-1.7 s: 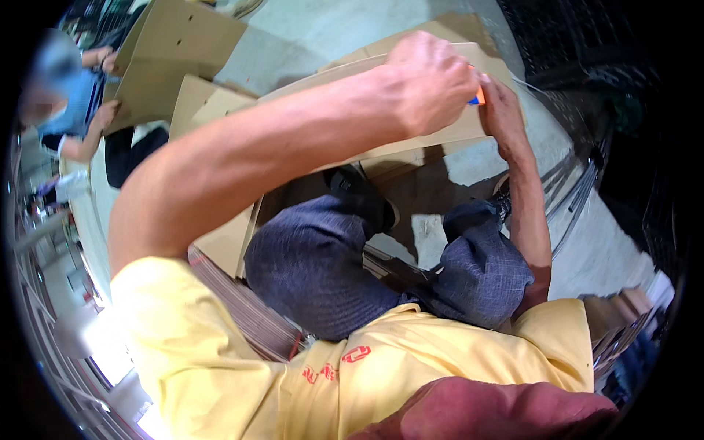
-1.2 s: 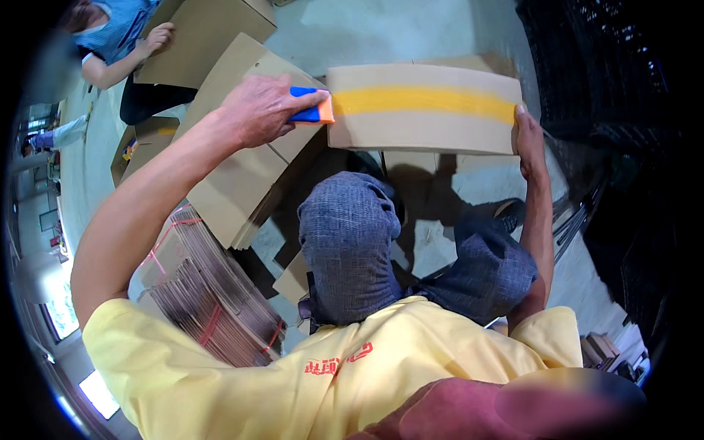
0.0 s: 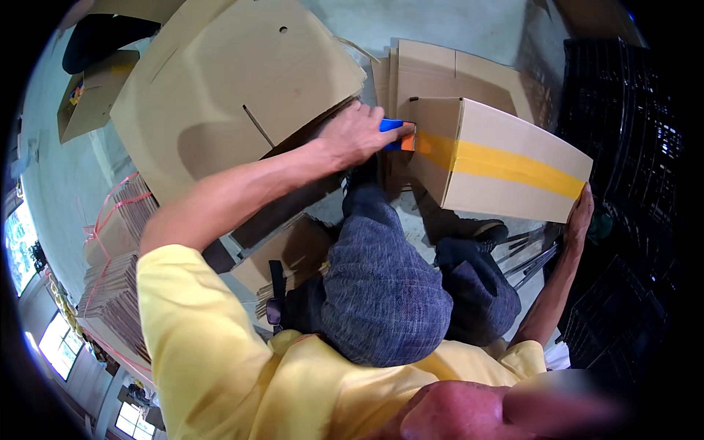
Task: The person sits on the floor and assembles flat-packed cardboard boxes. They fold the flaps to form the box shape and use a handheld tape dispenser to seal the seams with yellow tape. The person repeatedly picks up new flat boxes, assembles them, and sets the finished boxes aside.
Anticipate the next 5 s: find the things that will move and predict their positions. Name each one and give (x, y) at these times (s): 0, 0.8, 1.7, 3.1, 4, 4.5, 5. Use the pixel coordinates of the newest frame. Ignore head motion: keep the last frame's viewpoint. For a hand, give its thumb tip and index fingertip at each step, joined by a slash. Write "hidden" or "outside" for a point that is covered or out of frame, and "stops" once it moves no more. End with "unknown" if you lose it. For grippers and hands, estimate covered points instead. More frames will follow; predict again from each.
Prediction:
orange and blue tape dispenser: (398, 135) (324, 162) (299, 157) stops
brown cardboard box: (495, 159) (497, 157) (530, 211) outside hidden hidden hidden
brown cardboard box: (468, 75) (468, 75) (468, 75) (468, 75) (444, 106) (459, 122) (474, 126)
left hand: (381, 134)/(411, 124) (330, 156)/(312, 137) (538, 145)/(532, 113) (503, 160)/(527, 148) (382, 115)/(364, 95) (396, 99)/(376, 86) (383, 67)/(375, 61)
right hand: (587, 184)/(574, 174) (586, 182)/(574, 174) (601, 245)/(600, 229) (523, 366)/(522, 375) (515, 149)/(529, 151) (516, 175)/(527, 183) (524, 215)/(516, 204)

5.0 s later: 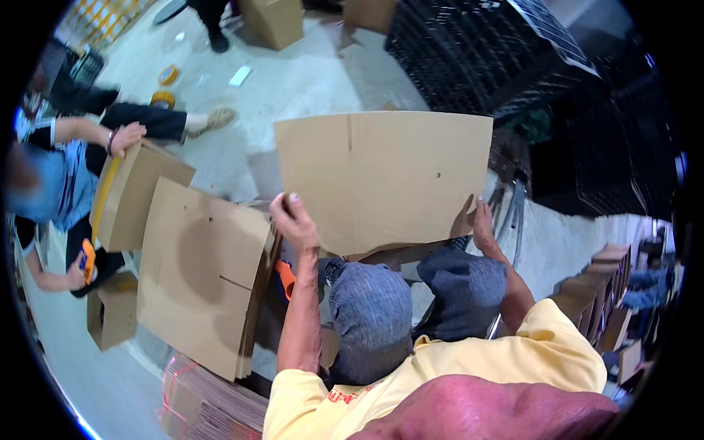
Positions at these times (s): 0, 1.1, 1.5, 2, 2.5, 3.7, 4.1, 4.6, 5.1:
brown cardboard box: (383, 179) (375, 203) (392, 187) (403, 178) (387, 178) (381, 183) (374, 175) (377, 184) (383, 183)
left hand: (295, 194)/(290, 192) (302, 167)/(263, 159) (322, 166)/(279, 144) (320, 176)/(313, 170) (330, 174)/(326, 173) (344, 187)/(311, 162) (336, 201)/(310, 170) (415, 144)/(400, 136) (415, 187)/(417, 154)
right hand: (483, 196)/(473, 195) (474, 233)/(466, 222) (484, 198)/(479, 198) (491, 164)/(490, 170) (466, 176)/(471, 168) (451, 191)/(462, 181) (438, 182)/(445, 169) (443, 187)/(449, 174) (449, 191)/(459, 162)

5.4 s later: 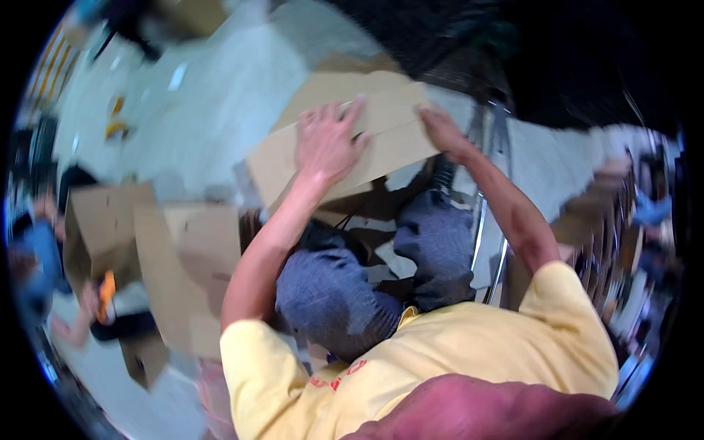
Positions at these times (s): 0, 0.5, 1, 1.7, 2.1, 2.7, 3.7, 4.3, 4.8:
brown cardboard box: (343, 145) (354, 135) (357, 137) (360, 139) (373, 144) (362, 142) stops
left hand: (371, 134)/(363, 97) (282, 235)/(273, 229) (285, 272)/(280, 261) (271, 275)/(259, 271) (276, 283)/(273, 282) (270, 280)/(266, 281) stops
right hand: (421, 109)/(419, 104) (433, 99)/(425, 100) (441, 98)/(432, 98) (448, 99)/(439, 99) (451, 116)/(450, 108) (447, 102)/(438, 102) stops

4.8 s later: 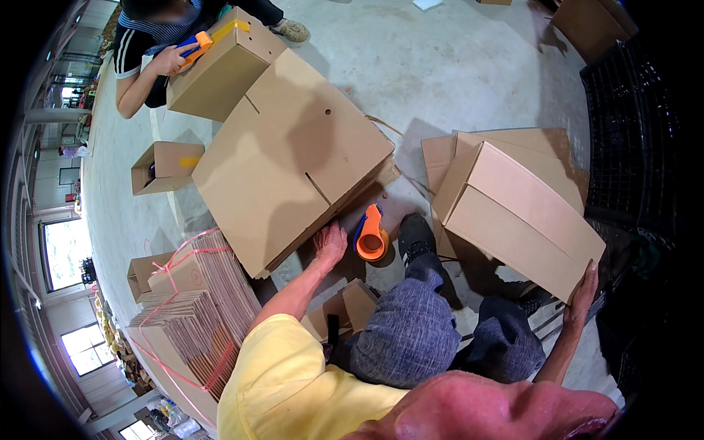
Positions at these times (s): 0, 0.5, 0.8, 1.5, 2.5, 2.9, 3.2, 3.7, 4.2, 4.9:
orange and blue tape dispenser: (371, 234) (371, 234) (371, 234) (371, 234) (370, 225) (416, 209) (598, 257) (593, 249) (593, 247) (598, 257)
brown cardboard box: (518, 218) (518, 218) (518, 219) (520, 227) (523, 209) (514, 198) (505, 199) (521, 209) (542, 227) (542, 227)
thick stack of flattened cardboard boxes: (292, 163) (292, 163) (291, 162) (267, 118) (266, 100) stops
left hand: (343, 230)/(335, 221) (344, 230)/(336, 222) (342, 226)/(335, 222) (299, 174)/(294, 172) (360, 228)/(360, 211) (395, 216)/(400, 168) (562, 258)/(584, 215) (558, 243)/(581, 213) (555, 241)/(575, 210) (551, 245)/(592, 237)
right hand: (594, 265)/(588, 254) (595, 264)/(588, 253) (595, 266)/(589, 254) (597, 272)/(591, 262) (591, 251)/(583, 242) (580, 227)/(576, 217) (579, 225)/(576, 212) (590, 244)/(587, 234) (603, 252)/(572, 260) (590, 257)/(579, 265)

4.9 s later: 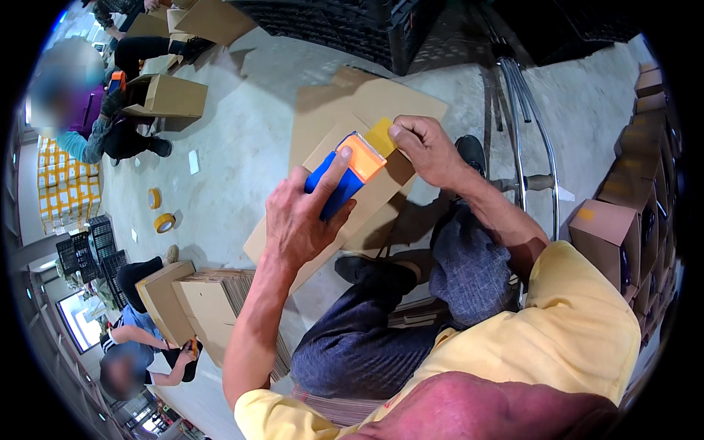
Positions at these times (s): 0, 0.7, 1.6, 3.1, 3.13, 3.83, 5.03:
orange and blue tape dispenser: (345, 173) (363, 154) (351, 161) (254, 284) (255, 285) (289, 266) (308, 292)
brown cardboard box: (330, 209) (330, 209) (331, 205) (291, 248) (291, 249) (296, 234) (331, 226)
left hand: (347, 203)/(345, 153) (353, 184)/(359, 136) (351, 185)/(357, 138) (261, 296)/(258, 263) (265, 297)/(260, 264) (305, 268)/(290, 250) (289, 257)/(280, 247)
right hand: (395, 130)/(404, 145) (412, 117)/(411, 128) (382, 119)/(375, 116) (370, 129)/(368, 125) (370, 131)/(367, 127) (384, 105)/(386, 111) (408, 88)/(407, 94)

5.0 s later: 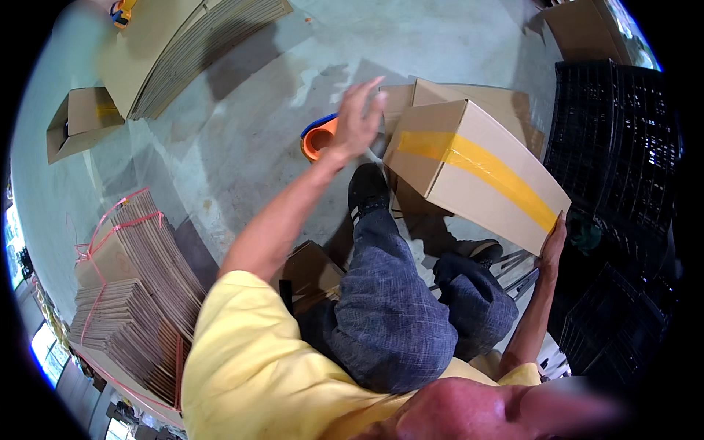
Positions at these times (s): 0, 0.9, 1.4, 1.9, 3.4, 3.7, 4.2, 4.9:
brown cardboard box: (475, 170) (549, 226) (518, 203) (578, 332) hidden hidden hidden hidden
brown cardboard box: (473, 97) (473, 97) (473, 97) (473, 97) (447, 144) (437, 154) (442, 152) (452, 154)
left hand: (385, 103)/(381, 81) (582, 236)/(581, 215) (528, 265)/(555, 245) (522, 266)/(549, 252) (390, 167)/(378, 149) (407, 160)/(394, 142) (408, 143)/(390, 133) (410, 92)/(380, 58)
right hand: (562, 213)/(548, 203) (592, 273)/(640, 237) (482, 247)/(487, 237) (528, 377)/(535, 377) (508, 197)/(522, 195) (507, 179)/(520, 179) (532, 174)/(535, 184) (586, 245)/(570, 220)

